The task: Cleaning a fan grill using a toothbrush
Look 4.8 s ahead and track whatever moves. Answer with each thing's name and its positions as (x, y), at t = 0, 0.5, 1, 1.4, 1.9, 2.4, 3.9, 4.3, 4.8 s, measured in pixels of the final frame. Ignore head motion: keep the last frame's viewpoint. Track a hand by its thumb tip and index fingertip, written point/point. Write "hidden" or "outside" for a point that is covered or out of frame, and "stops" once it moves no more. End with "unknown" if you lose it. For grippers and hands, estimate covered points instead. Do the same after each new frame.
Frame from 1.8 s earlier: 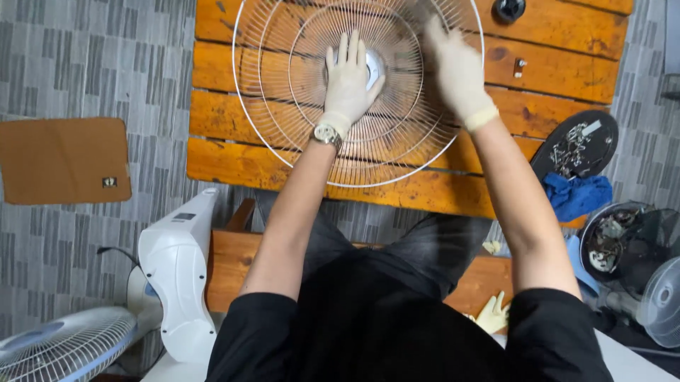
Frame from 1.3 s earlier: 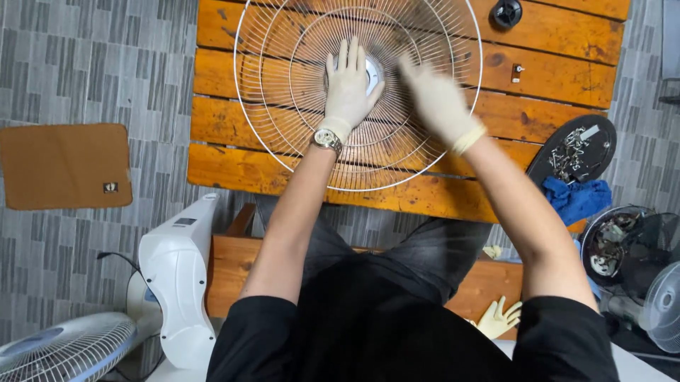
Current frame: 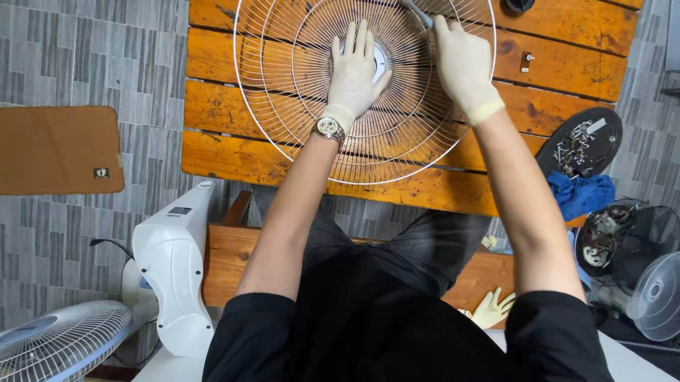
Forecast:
light blue toothbrush: (426, 20) (422, 48) (412, 59) (444, 32) (436, 39) (437, 43) (442, 37) (427, 51) (438, 49)
right hand: (432, 48)/(442, 24) (438, 62)/(441, 46) (443, 66)/(435, 49) (456, 57)/(455, 42) (447, 70)/(442, 54) (448, 67)/(446, 49) (451, 59)/(453, 36) (444, 70)/(439, 48) (444, 70)/(445, 54)

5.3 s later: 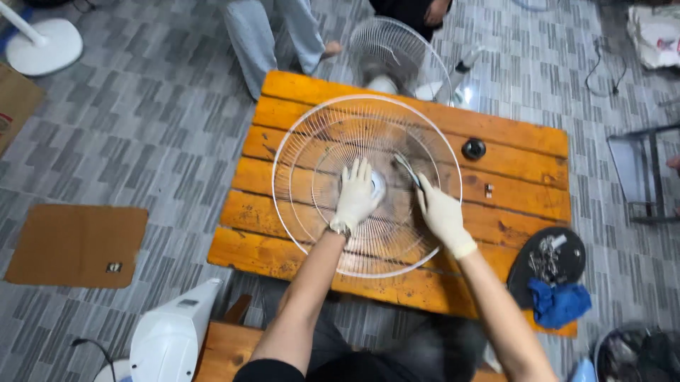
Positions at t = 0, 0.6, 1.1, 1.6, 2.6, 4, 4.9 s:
light blue toothbrush: (413, 177) (402, 171) (397, 144) (411, 152) hidden (401, 165) (441, 162)
right hand: (420, 192)/(418, 175) (423, 185)/(407, 162) (412, 155)/(396, 138) (431, 171)/(414, 151) (426, 162)/(409, 142) (426, 182)/(410, 155) (456, 191)/(440, 163)

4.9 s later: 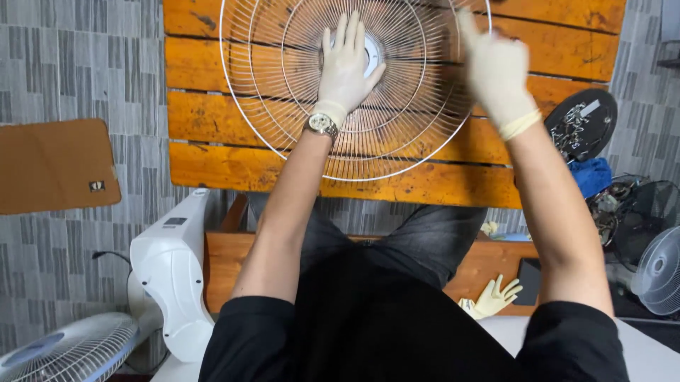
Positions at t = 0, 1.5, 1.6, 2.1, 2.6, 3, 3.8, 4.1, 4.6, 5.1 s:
light blue toothbrush: (459, 13) (466, 14) (453, 26) (450, 14) (443, 13) (437, 7) outside (423, 22) (494, 28) (445, 64)
left hand: (386, 63)/(362, 22) (387, 61)/(363, 19) (386, 60)/(362, 18) (386, 60)/(361, 19) (385, 59)/(359, 18) (386, 59)/(360, 18) (385, 59)/(360, 19) (386, 60)/(360, 19) (390, 58)/(364, 16) (377, 81)/(368, 39)
right hand: (477, 57)/(457, 15) (483, 58)/(461, 22) (476, 59)/(461, 21) (477, 54)/(458, 14) (474, 48)/(450, 8) (465, 39)/(443, 3) (468, 34)/outside (452, 45)/(429, 12) (495, 34)/(472, 22) (462, 102)/(461, 63)

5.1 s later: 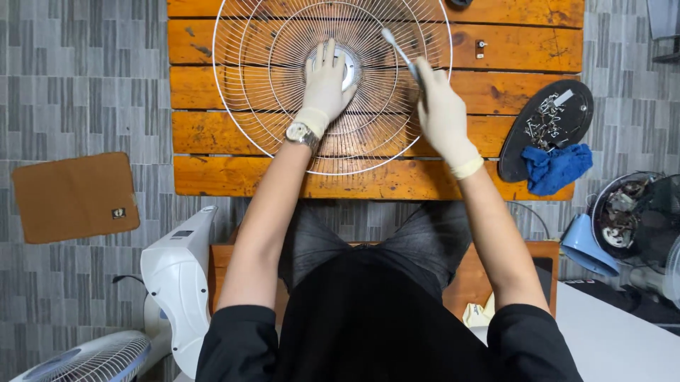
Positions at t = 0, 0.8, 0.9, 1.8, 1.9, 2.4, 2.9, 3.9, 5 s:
light blue toothbrush: (407, 62) (412, 43) (413, 35) (433, 82) (432, 83) (394, 122) (404, 115) (404, 123) (445, 122)
left hand: (355, 86)/(344, 51) (358, 93)/(343, 58) (373, 110)/(359, 78) (397, 166)/(395, 135) (393, 165)/(394, 136) (381, 160)/(390, 143) (384, 153)/(388, 142) (380, 136)/(387, 132) (381, 134)/(389, 131)
right hand: (429, 94)/(420, 58) (422, 81)/(412, 45) (422, 76)/(416, 40) (445, 100)/(438, 78) (443, 107)/(435, 87) (415, 135)/(412, 126) (420, 129)/(408, 119) (416, 123)/(411, 132) (461, 126)/(447, 124)

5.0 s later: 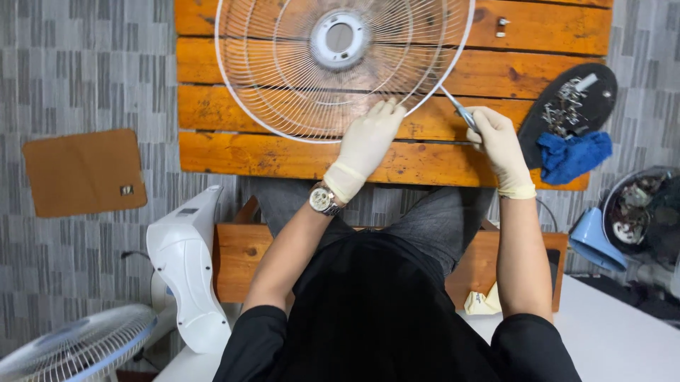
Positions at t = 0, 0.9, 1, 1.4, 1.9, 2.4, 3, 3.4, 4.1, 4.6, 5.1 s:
light blue toothbrush: (458, 106) (499, 72) (509, 70) (505, 75) (512, 71) (411, 88) (428, 94) (447, 99) (449, 91) (458, 87) outside
left hand: (390, 117)/(398, 114) (385, 142)/(394, 129) (385, 144)/(394, 130) (393, 136)/(396, 129) (411, 123)/(405, 106) (372, 60)/(378, 47) (168, 34)/(177, 30) (154, 26)/(151, 20) (397, 155)/(392, 112) (389, 151)/(391, 120) (390, 149)/(388, 117)
right hand: (474, 111)/(459, 109) (501, 100)/(504, 72) (510, 102)/(513, 72) (512, 102)/(507, 81) (519, 104)/(518, 71) (433, 117)/(422, 94) (444, 122)/(436, 98) (460, 129)/(455, 103) (460, 117)/(454, 93) (466, 107)/(469, 83) (471, 34)/outside

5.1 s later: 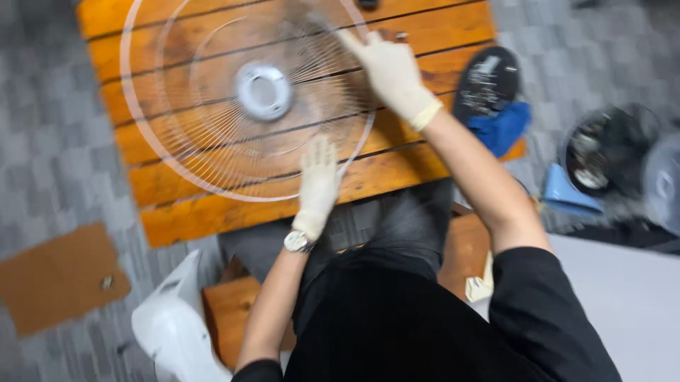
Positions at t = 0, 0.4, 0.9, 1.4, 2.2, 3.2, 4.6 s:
light blue toothbrush: (335, 32) (355, 76) (343, 37) (350, 114) (349, 86) (316, 100) (240, 62)
left hand: (342, 171)/(331, 144) (325, 168)/(329, 144) (325, 173)/(331, 144) (339, 171)/(332, 148) (330, 174)/(332, 145) stops
right hand: (374, 55)/(340, 31) (380, 99)/(356, 76) (376, 65)/(349, 39) (375, 133)/(354, 114) (367, 112)/(350, 91) (337, 116)/(317, 101) (262, 81)/(240, 62)

